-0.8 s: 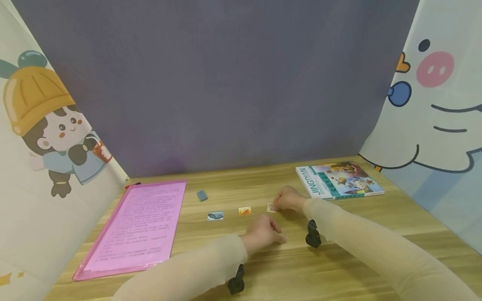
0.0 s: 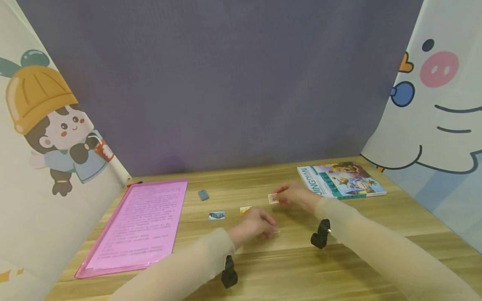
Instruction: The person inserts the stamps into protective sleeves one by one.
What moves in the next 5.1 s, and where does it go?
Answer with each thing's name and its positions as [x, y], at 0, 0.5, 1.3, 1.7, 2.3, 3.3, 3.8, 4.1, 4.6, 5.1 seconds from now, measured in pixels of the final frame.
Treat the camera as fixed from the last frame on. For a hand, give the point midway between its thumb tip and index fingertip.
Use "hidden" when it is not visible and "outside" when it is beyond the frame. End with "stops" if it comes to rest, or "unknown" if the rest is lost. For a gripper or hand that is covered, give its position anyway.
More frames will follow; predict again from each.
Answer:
beige postage stamp: [273, 198] [274, 187] [267, 178] [265, 178] [264, 179] [261, 184] stops
small clear protective sleeve: [274, 231] [266, 208] [255, 190] [256, 187] [256, 183] stops
left hand: [279, 231] [269, 205] [256, 186] stops
right hand: [276, 197] [277, 186] [271, 180] [268, 180] [268, 181] stops

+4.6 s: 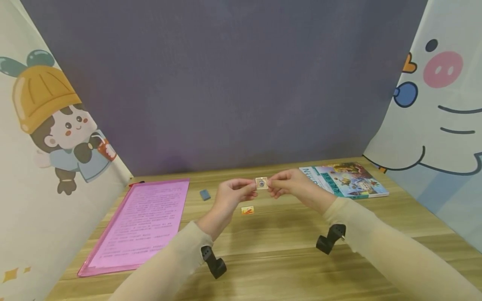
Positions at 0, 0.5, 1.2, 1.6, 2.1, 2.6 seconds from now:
beige postage stamp: [261, 183] [262, 183] [272, 188] [277, 199] [278, 203] [279, 205]
small clear protective sleeve: [261, 183] [261, 184] [271, 189] [277, 199] [277, 203] [278, 205]
left hand: [258, 185] [258, 185] [270, 191] [275, 202] [274, 207] [275, 208]
right hand: [270, 185] [270, 185] [280, 186] [285, 198] [285, 204] [285, 206]

